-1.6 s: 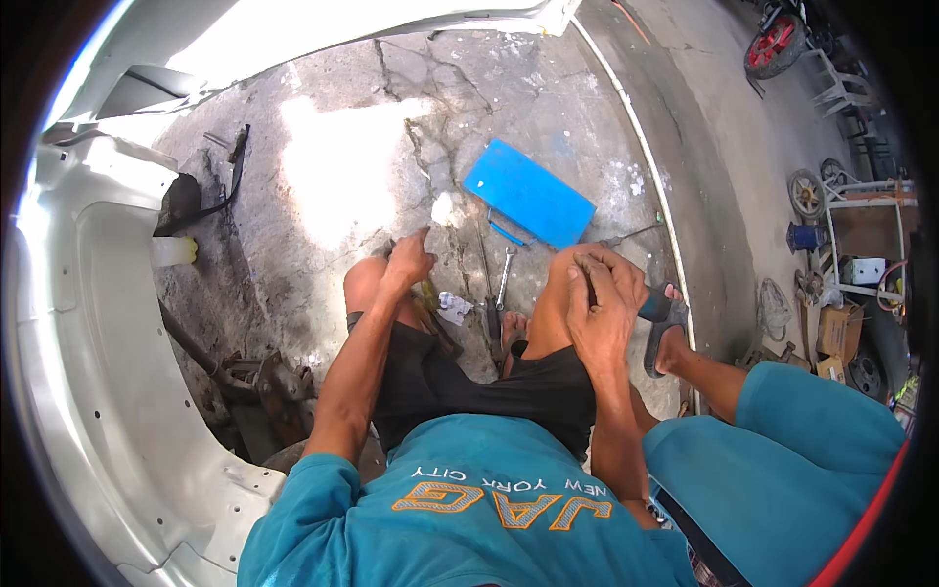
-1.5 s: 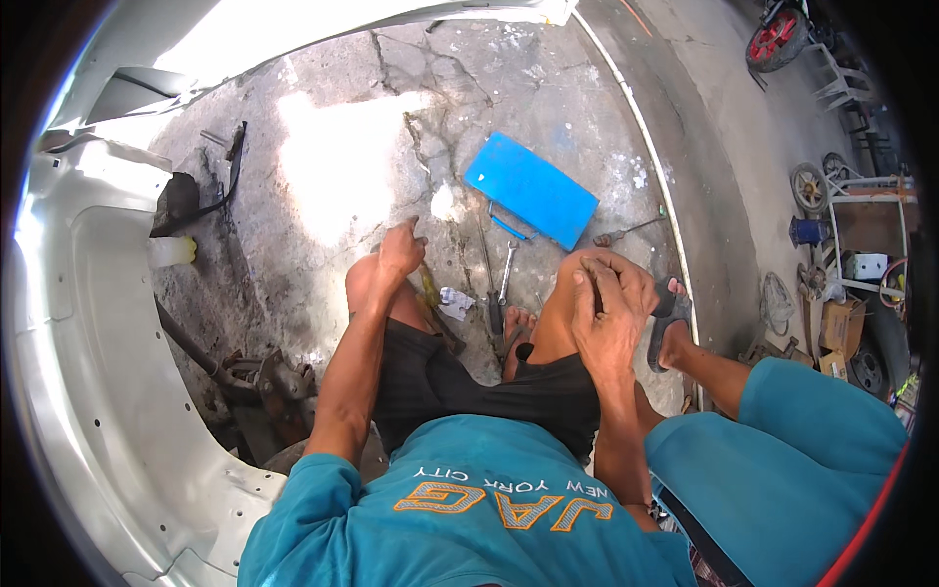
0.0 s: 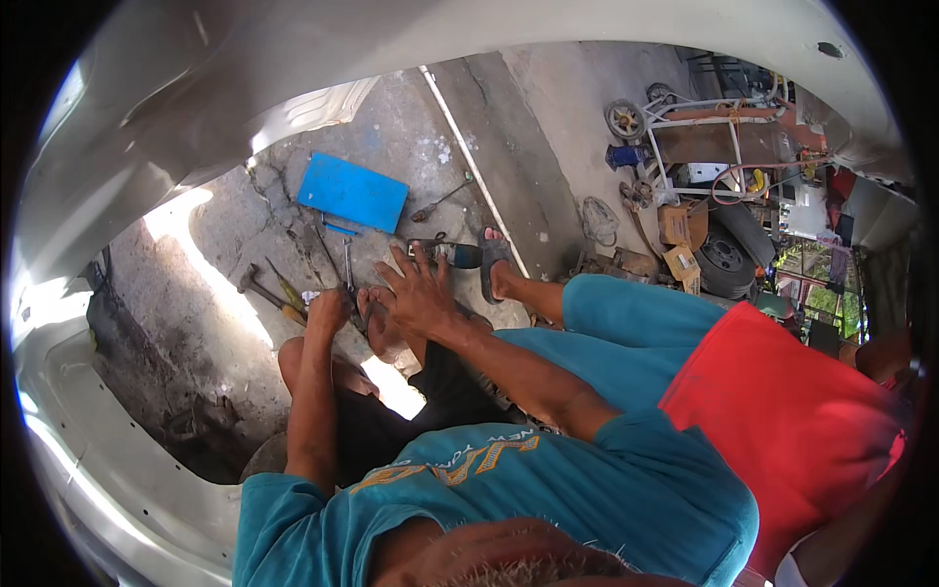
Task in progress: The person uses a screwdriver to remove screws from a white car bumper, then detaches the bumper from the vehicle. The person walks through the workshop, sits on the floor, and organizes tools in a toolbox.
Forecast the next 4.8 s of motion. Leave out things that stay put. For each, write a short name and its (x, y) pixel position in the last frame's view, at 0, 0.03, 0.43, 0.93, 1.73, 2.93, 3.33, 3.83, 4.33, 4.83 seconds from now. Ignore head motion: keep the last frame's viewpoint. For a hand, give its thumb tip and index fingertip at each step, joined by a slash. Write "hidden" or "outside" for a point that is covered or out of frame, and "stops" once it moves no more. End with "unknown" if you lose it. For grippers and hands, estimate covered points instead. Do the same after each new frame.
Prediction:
left hand: (346, 300)/(341, 296) (349, 308)/(344, 305) (363, 309)/(359, 304) (387, 375)/(377, 374) (396, 436)/(390, 434) (497, 434)/(470, 416) (609, 486)/(615, 450) (732, 453)/(754, 405) (764, 380)/(781, 335) (693, 357)/(683, 327)
right hand: (376, 293)/(380, 261) (376, 299)/(378, 268) (375, 312)/(376, 286) (403, 353)/(391, 330) (498, 382)/(500, 362) (626, 441)/(619, 408) (649, 458)/(633, 435) (721, 480)/(715, 464) (848, 463)/(855, 469) (842, 436)/(854, 445)

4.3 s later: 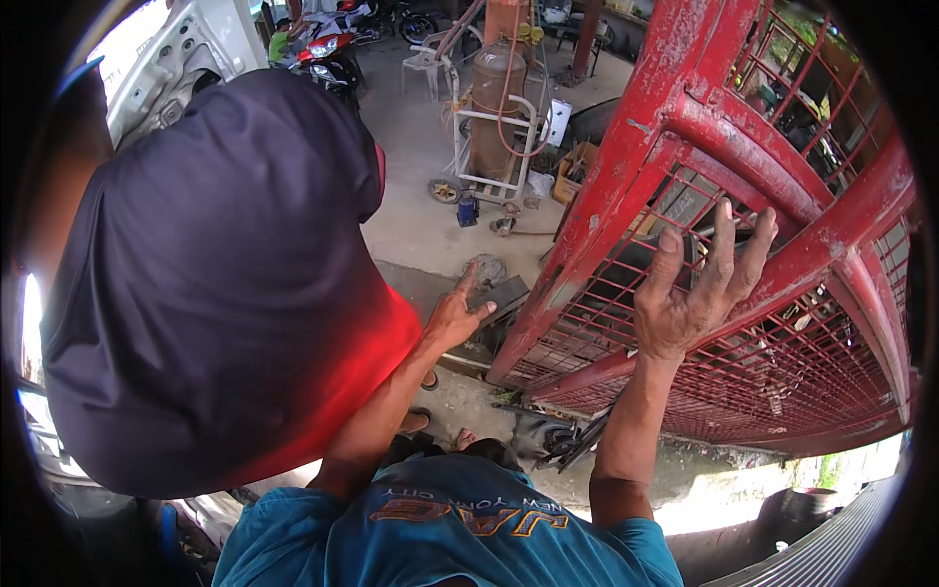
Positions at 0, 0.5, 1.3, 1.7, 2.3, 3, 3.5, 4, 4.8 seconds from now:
left hand: (491, 305)/(467, 260) (490, 333)/(474, 320) (449, 343)/(438, 344) (446, 317)/(441, 319) (411, 288)/(400, 289) (365, 241)/(361, 243) (336, 259)/(334, 268) (303, 230)/(302, 246) (279, 211)/(282, 224)
right hand: (667, 228)/(723, 197) (629, 216)/(697, 174) (660, 236)/(711, 199) (577, 191)/(601, 156) (457, 253)/(463, 253) (487, 274)/(487, 280) (462, 167)/(465, 171) (328, 170)/(336, 178) (303, 155)/(317, 163)

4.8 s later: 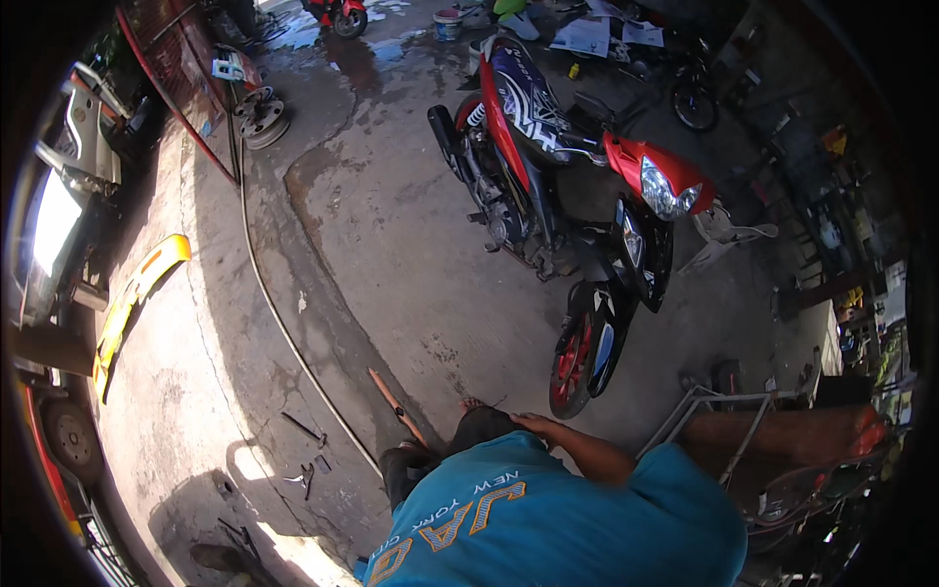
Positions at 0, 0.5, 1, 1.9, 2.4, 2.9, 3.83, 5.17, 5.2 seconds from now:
left hand: (424, 466)/(421, 472) (338, 434)/(340, 443) (403, 366)/(402, 371) (638, 411)/(627, 411) (732, 344)/(721, 344) (736, 312)/(724, 318) (743, 275)/(739, 272) (788, 354)/(786, 354) (788, 356)/(786, 356)
right hand: (507, 418)/(519, 421) (471, 466)/(463, 468) (499, 522)/(475, 518) (593, 533)/(580, 532) (632, 472)/(621, 470) (686, 390)/(675, 393) (760, 318)/(751, 319) (781, 348)/(776, 346) (782, 346)/(778, 344)

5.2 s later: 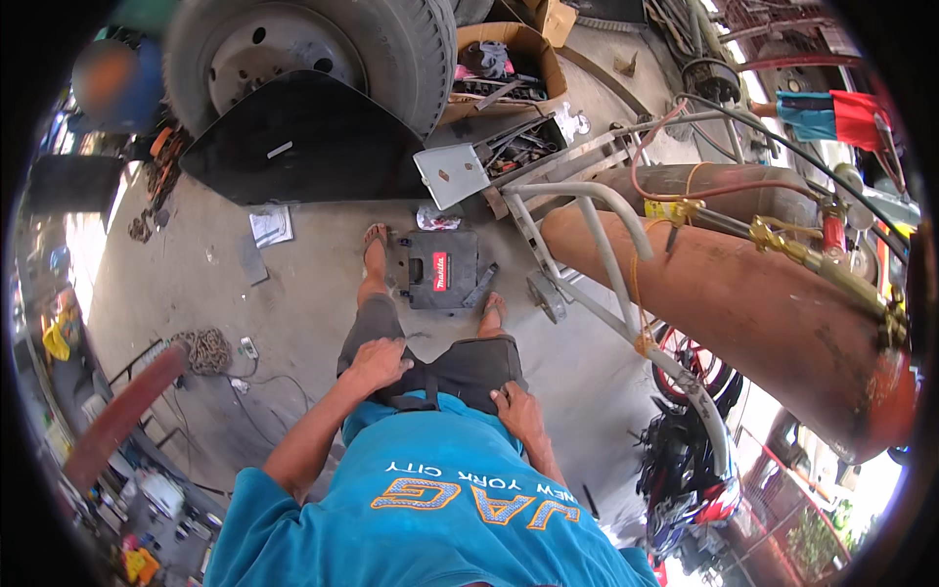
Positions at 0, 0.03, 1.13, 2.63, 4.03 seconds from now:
left hand: (410, 360)/(397, 353) (403, 353)/(390, 345) (357, 295)/(346, 263) (350, 309)/(356, 280) (361, 340)/(361, 319)
right hand: (495, 392)/(505, 395) (487, 395)/(497, 398) (419, 389)/(447, 376) (461, 301)/(485, 290) (411, 420)/(414, 417)

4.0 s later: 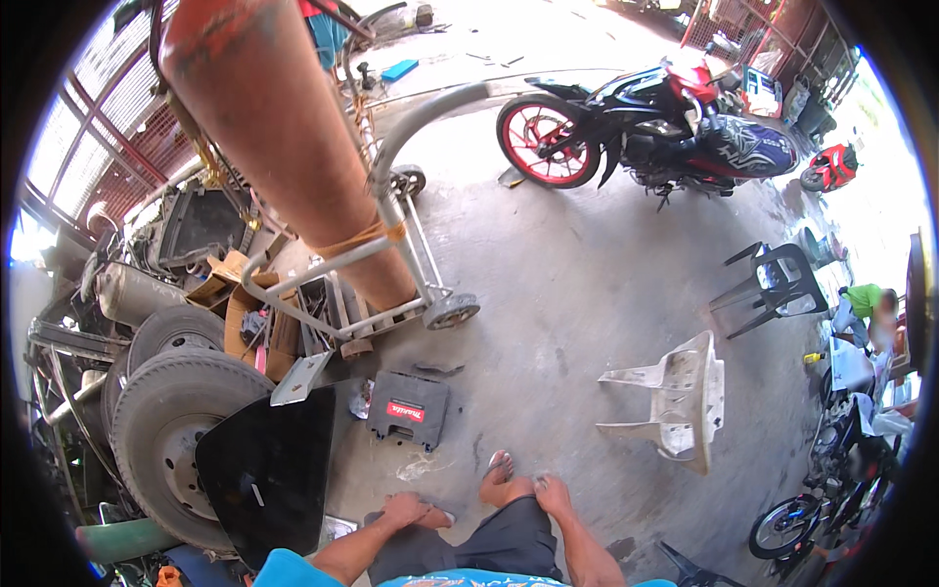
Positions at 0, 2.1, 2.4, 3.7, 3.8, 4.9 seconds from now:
left hand: (428, 506)/(414, 498) (439, 111)/(436, 118) (422, 76)/(421, 89) (392, 86)/(378, 87) (391, 86)/(376, 86) (413, 83)/(405, 88)
right hand: (533, 483)/(537, 477) (507, 91)/(507, 97) (480, 55)/(485, 59) (430, 60)/(430, 60) stops

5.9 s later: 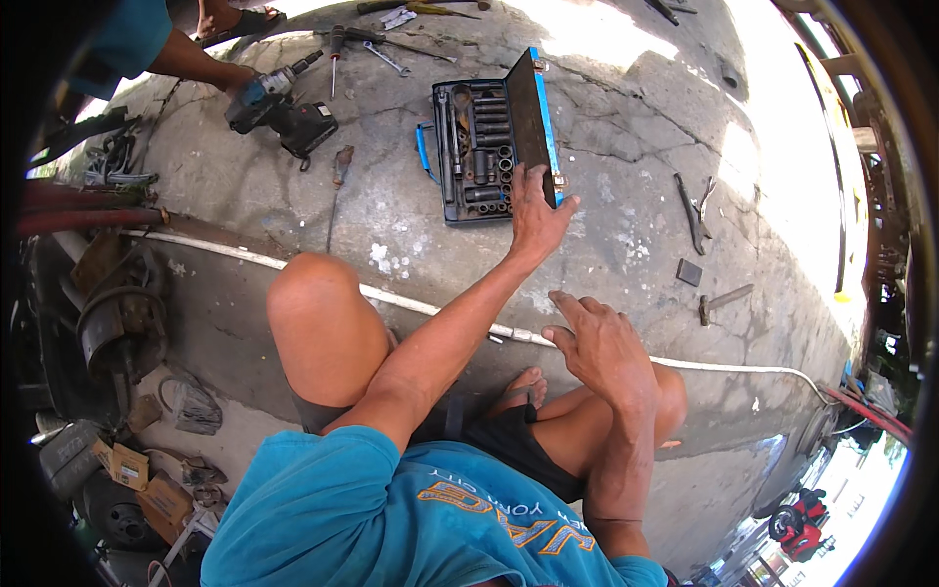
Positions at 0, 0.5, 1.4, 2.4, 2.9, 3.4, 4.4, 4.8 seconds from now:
dark socket extension bar: (453, 138) (453, 138) (453, 138) (453, 138) (455, 124) (426, 124) (450, 172) (502, 307)
left hand: (570, 200)/(537, 166) (577, 208)/(538, 172) (560, 198)/(528, 181) (525, 241)/(513, 207) (460, 149)/(448, 147) (431, 120)/(421, 136) (450, 190)/(443, 196) (516, 289)/(480, 305)
right hand: (555, 331)/(562, 297) (549, 328)/(557, 295) (548, 328)/(556, 292) (542, 322)/(551, 286) (533, 316)/(540, 281) (536, 314)/(542, 281) (538, 305)/(543, 274) (523, 316)/(512, 302)

